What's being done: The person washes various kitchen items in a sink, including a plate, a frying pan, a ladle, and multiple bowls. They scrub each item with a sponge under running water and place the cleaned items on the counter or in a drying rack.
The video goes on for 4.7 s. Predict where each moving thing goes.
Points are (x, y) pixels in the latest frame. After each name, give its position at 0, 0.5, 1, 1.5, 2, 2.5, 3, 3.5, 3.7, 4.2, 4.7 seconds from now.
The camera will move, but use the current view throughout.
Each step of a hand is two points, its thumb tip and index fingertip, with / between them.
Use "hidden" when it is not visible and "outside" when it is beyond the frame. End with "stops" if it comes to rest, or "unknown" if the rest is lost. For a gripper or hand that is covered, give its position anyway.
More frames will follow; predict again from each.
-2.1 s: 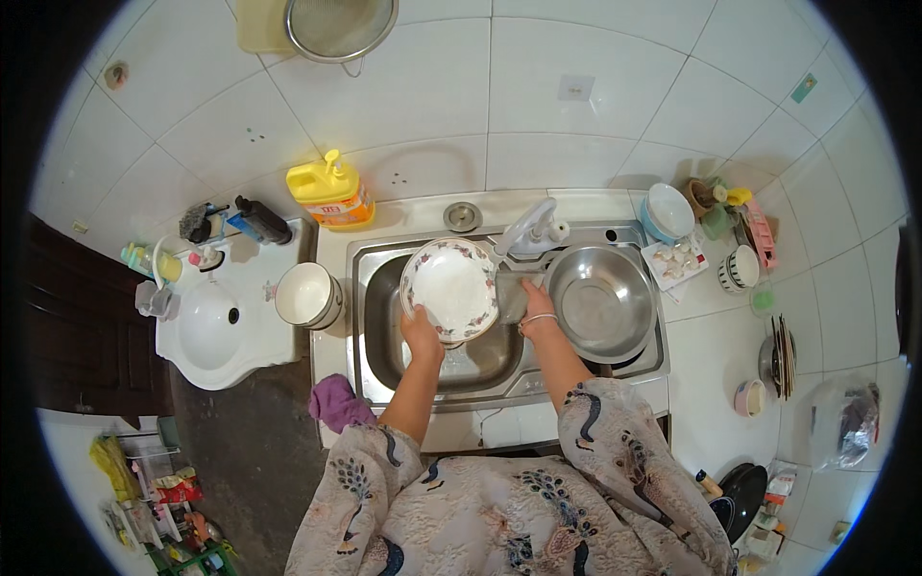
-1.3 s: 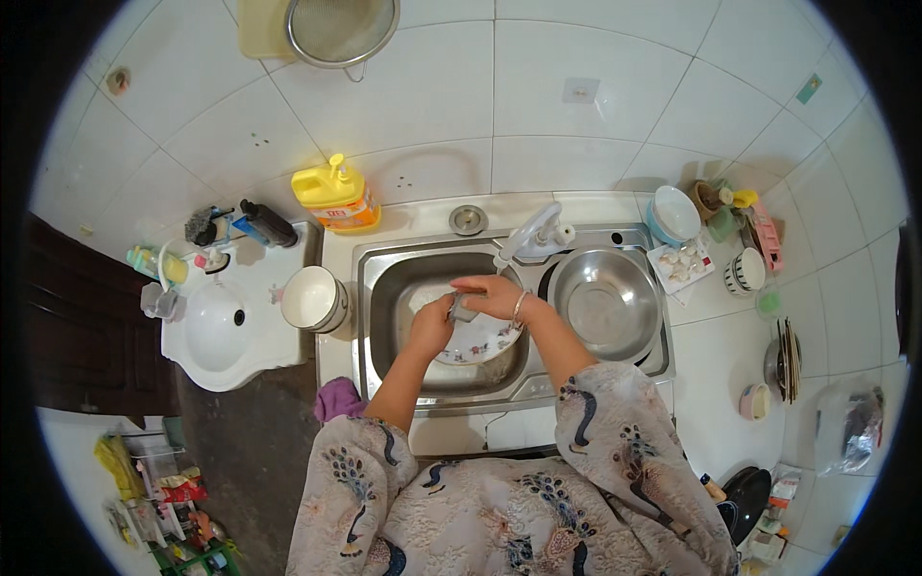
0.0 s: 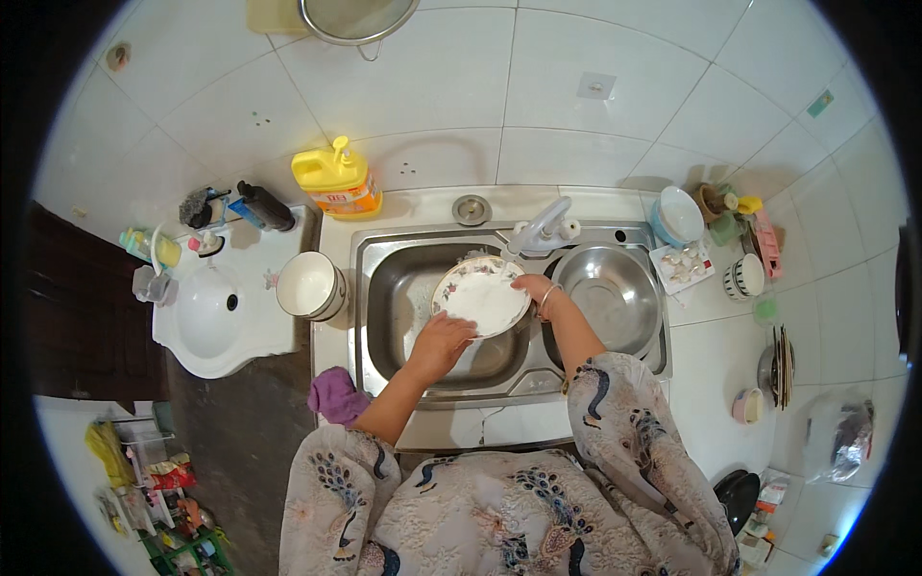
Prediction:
white plate with floral rim: (481, 297) (480, 325) (452, 279) (485, 295) (458, 330) (463, 313) (486, 303) (498, 283) (469, 292) (466, 290) (476, 293)
grey scrubbing cloth: hidden (465, 267) (505, 286) (493, 310) (481, 334) (507, 263) hidden hidden hidden hidden hidden
left hand: (469, 344)/(473, 331) (464, 307)/(469, 302) (410, 292)/(419, 280) (434, 302)/(447, 296) (431, 306)/(460, 314) (443, 340)/(437, 317) (460, 332)/(466, 318) (458, 300)/(466, 299) (465, 331)/(472, 332) (451, 328)/(455, 336) (461, 335)/(466, 337)
right hand: (512, 281)/(505, 287) (469, 285)/(470, 274) (496, 299)/(498, 277) (525, 274)/(514, 271) (484, 348)/(478, 335) (517, 290)/(518, 270) (528, 265)/(529, 278) (534, 300)/(534, 284) (499, 308)/(498, 300) (505, 262)/(503, 265) (524, 243)/(523, 232)

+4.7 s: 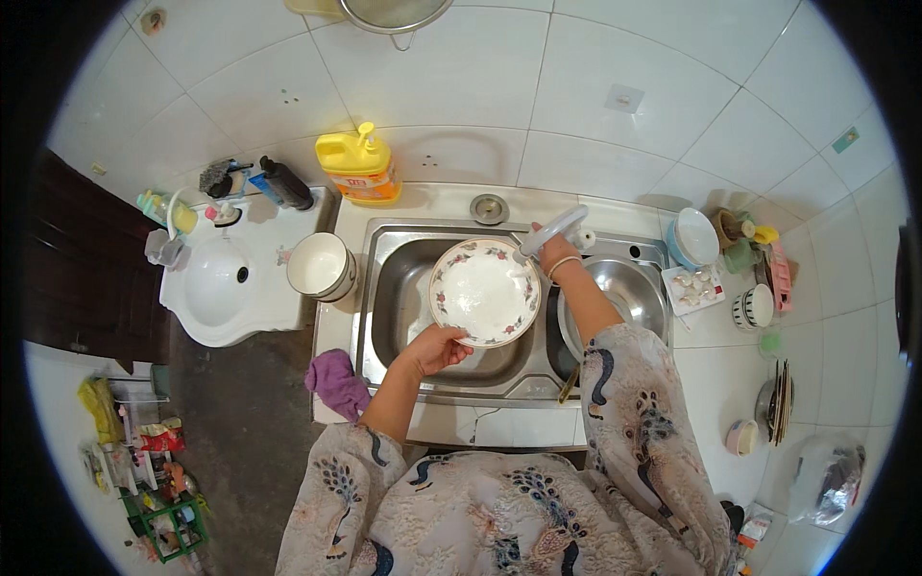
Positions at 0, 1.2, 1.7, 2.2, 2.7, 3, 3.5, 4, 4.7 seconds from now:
white plate with floral rim: (486, 292) (474, 315) (481, 327) (527, 450) outside outside outside outside outside
left hand: (465, 332)/(470, 335) (427, 323)/(431, 302) (435, 334)/(444, 314) (498, 422)/(514, 414) outside outside outside outside outside
right hand: (539, 248)/(539, 236) (522, 307)/(514, 287) (534, 336)/(528, 323) (560, 481)/(571, 469) outside outside outside outside outside

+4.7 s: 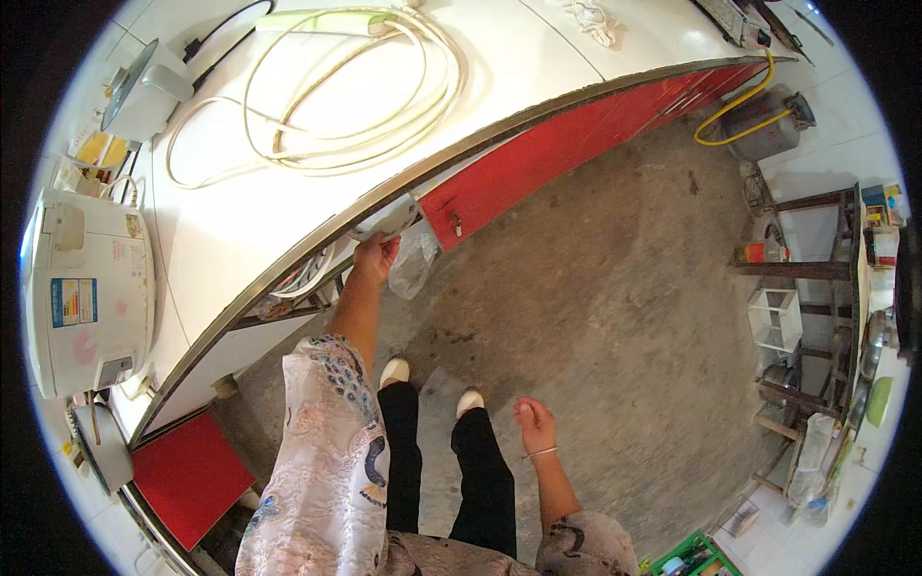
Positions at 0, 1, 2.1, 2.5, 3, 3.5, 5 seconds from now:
grey scrubbing cloth: hidden hidden hidden hidden hidden (203, 541) (163, 548)
black rice cooker pot: (101, 446) (101, 446) (114, 495) outside outside outside (197, 556)
left hand: (377, 232)/(386, 233) (225, 532)/(234, 537) (162, 567)/(158, 562) outside outside outside (211, 563)/(216, 561)
right hand: (521, 406)/(519, 402) (249, 523)/(264, 519) (129, 506)/(132, 497) (163, 569)/(165, 566) outside/(192, 568) (203, 541)/(203, 538) (159, 546)/(161, 545)

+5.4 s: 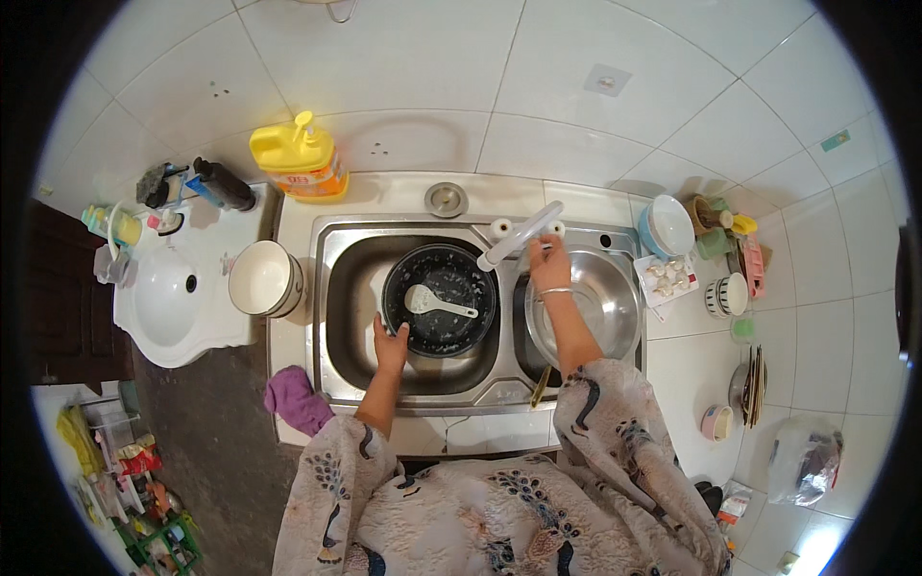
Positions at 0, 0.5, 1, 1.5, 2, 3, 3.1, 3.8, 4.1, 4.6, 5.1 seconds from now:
grey scrubbing cloth: (530, 258) hidden hidden hidden (486, 274) (409, 333) (424, 337) (543, 244) stops
left hand: (403, 325)/(379, 313) (407, 328)/(384, 306) (411, 336)/(394, 314) (411, 336)/(396, 315) (412, 305)/(395, 283) (417, 353)/(421, 343) (416, 353)/(420, 345) (431, 347)/(438, 347) stops
right hand: (534, 243)/(542, 240) (540, 236)/(565, 228) (498, 230)/(509, 216) (499, 233)/(506, 215) (494, 260)/(489, 255) (424, 339)/(418, 328) (440, 341)/(434, 332) (545, 227)/(561, 225) (548, 230)/(560, 217) (549, 233)/(558, 216) (530, 257)/(540, 241)

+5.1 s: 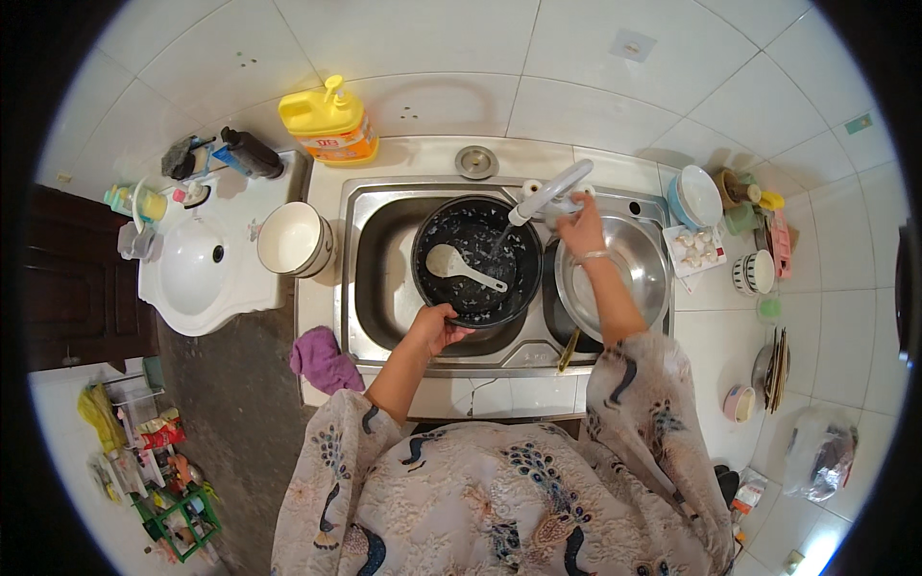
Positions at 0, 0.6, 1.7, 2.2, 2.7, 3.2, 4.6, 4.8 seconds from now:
grey scrubbing cloth: (565, 207) (441, 245) (438, 265) (450, 294) (431, 285) (411, 275) (494, 243) (486, 255)
black rice cooker pot: (477, 261) (480, 268) (475, 269) (457, 261) (463, 273) (466, 260) (474, 271) (474, 269)
left hand: (454, 310)/(462, 312) (446, 316)/(450, 318) (450, 319)/(455, 320) (428, 316)/(432, 307) (433, 321)/(429, 307) (436, 312)/(441, 312) (438, 304)/(442, 302) (440, 299)/(438, 296)
right hand: (559, 219)/(569, 204) (433, 249)/(438, 235) (445, 259)/(446, 256) (459, 294)/(450, 289) (496, 302)/(492, 296) (422, 289)/(420, 280) (497, 264)/(498, 262) (489, 297)/(489, 295)

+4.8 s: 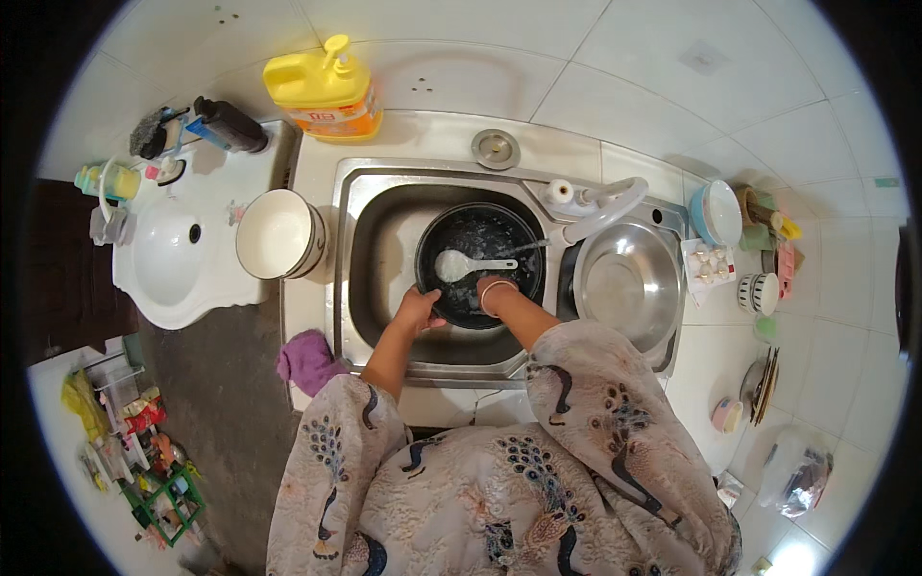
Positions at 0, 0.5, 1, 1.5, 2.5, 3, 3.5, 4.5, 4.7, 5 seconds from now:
grey scrubbing cloth: (491, 248) (470, 277) (509, 280) (508, 260) (466, 255) (493, 231) (523, 240) (482, 236) (495, 230) (469, 244)
white rice paddle: (467, 265) (466, 251) (484, 244) (510, 294) (501, 337) (502, 305) (506, 296) (509, 315) stops
left hand: (441, 295)/(437, 290) (458, 288)/(454, 277) (481, 253)/(490, 250) (470, 288)/(476, 298) (477, 294)/(485, 305) (470, 294)/(482, 304) (473, 293)/(475, 299) (468, 317)/(476, 304) stops
right hand: (491, 293)/(490, 289) (484, 288)/(490, 281) (515, 284)/(520, 258) (501, 241)/(509, 231) (478, 258)/(481, 256) (486, 249)/(484, 234) (512, 252)/(514, 239) (483, 241)/(481, 243) (500, 237)/(489, 236) (481, 248)/(476, 237)

